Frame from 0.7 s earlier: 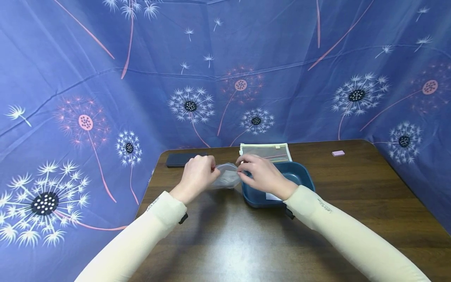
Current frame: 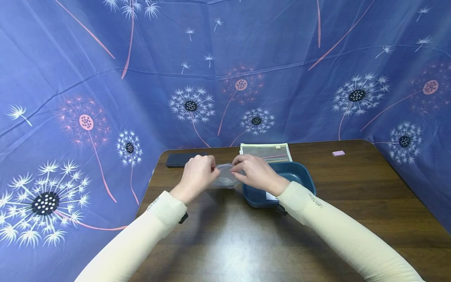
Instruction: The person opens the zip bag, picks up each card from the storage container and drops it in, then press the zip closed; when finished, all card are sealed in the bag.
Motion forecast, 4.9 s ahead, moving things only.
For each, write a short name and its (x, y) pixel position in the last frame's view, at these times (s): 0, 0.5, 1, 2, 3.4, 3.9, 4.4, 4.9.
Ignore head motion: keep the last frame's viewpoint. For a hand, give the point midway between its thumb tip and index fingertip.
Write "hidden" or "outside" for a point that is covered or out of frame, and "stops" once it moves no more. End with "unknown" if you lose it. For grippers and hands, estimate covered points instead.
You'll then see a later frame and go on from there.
white paper card with writing: (271, 197) (271, 197) (271, 197) (271, 197) (273, 190) (272, 190) (269, 183) (264, 171)
right hand: (236, 175) (240, 171) (254, 165) (280, 181) (283, 186) (285, 178) (283, 176) (280, 165)

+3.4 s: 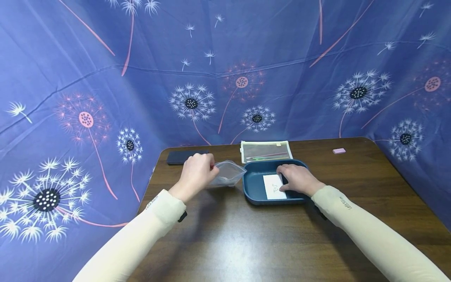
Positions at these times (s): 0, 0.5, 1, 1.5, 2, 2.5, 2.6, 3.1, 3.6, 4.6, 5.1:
white paper card with writing: (274, 186) (274, 185) (271, 178) (266, 164) (247, 155) (230, 167) (231, 169) (226, 172) (224, 175) (224, 178) hidden
right hand: (284, 184) (286, 176) (284, 173) (281, 163) (266, 154) (255, 163) (254, 165) (248, 172) (238, 171) (236, 174) (238, 164)

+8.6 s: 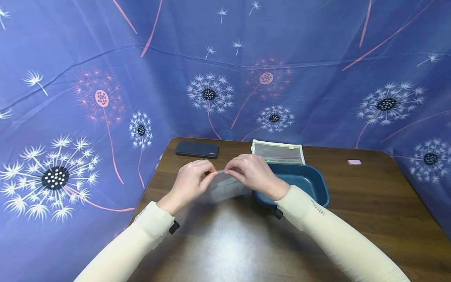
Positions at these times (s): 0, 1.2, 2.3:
clear plastic zip bag: (227, 186) (230, 188) (224, 199)
right hand: (229, 173) (254, 178) (247, 176)

